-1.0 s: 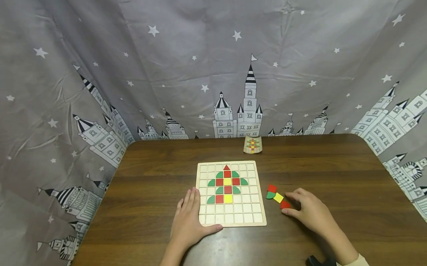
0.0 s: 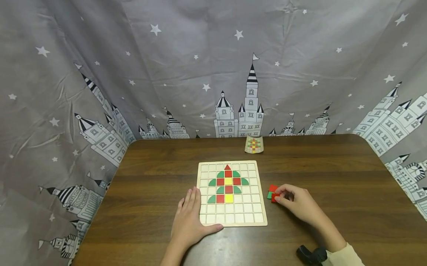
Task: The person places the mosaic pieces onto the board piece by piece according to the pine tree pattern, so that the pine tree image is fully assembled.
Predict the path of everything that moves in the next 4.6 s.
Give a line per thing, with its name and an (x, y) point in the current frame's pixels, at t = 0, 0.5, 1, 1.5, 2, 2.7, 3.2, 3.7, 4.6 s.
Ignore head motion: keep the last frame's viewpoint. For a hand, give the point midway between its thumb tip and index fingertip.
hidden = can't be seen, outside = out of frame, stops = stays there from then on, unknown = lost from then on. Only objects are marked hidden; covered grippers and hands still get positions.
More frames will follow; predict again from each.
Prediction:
red square mosaic tile: (275, 197) (246, 194) (238, 197) stops
right hand: (266, 196) (238, 193) (229, 196) (229, 197) (228, 199) (230, 198) (260, 194) stops

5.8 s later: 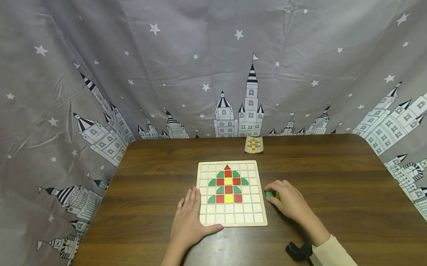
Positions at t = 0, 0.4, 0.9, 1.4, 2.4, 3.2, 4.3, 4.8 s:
green quarter-circle mosaic tile: (270, 194) (267, 191) (247, 194) (246, 196) stops
red square mosaic tile: (272, 187) (272, 187) (272, 187) (272, 187) hidden (271, 184) (228, 201) (229, 203)
right hand: (257, 194) (256, 192) (236, 196) (234, 197) (245, 189) (260, 185) (216, 202) (217, 204)

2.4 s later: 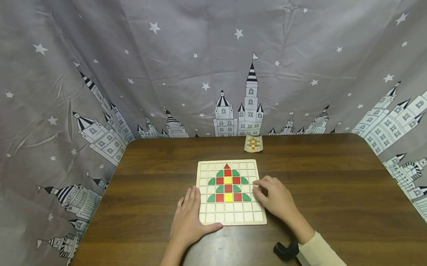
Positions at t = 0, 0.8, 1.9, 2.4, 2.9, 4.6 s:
red square mosaic tile: hidden (271, 184) (228, 200) (229, 202) (229, 206) (228, 206)
right hand: (245, 188) (260, 184) (216, 201) (217, 203) (217, 204) (265, 188)

